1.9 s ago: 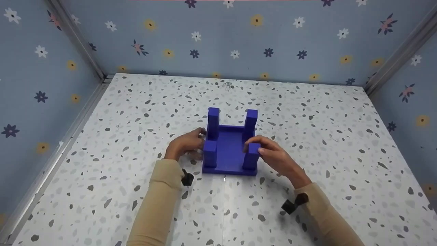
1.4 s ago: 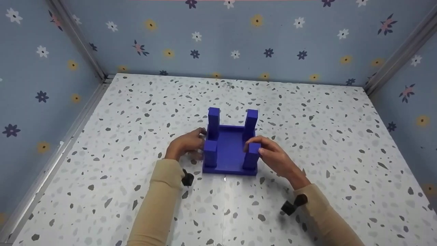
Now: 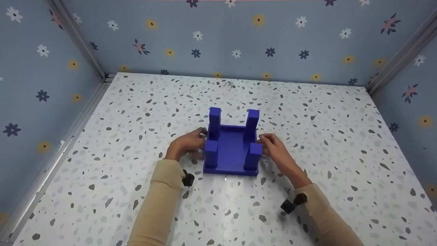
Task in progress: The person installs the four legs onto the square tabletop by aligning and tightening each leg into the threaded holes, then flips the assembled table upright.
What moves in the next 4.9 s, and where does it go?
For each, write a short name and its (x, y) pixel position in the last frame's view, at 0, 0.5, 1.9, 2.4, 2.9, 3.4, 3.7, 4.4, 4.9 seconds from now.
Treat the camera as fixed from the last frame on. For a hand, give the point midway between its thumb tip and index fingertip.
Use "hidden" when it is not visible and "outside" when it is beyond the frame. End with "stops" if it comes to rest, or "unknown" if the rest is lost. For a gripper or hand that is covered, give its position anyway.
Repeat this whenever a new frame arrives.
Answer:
blue square tabletop with attached legs: (231, 150) (231, 149) (235, 146) (239, 141) (249, 128) (257, 129) (256, 131) (256, 135) (256, 136)
blue screw-in table leg: (253, 156) (253, 157) (256, 169) (258, 173) (264, 168) (264, 156) (264, 157) hidden hidden
left hand: (204, 138) (205, 139) (205, 132) (209, 128) (216, 119) (219, 119) (218, 123) (220, 131) (220, 132)
right hand: (255, 133) (253, 136) (255, 136) (260, 133) (274, 124) (281, 128) (283, 135) unknown

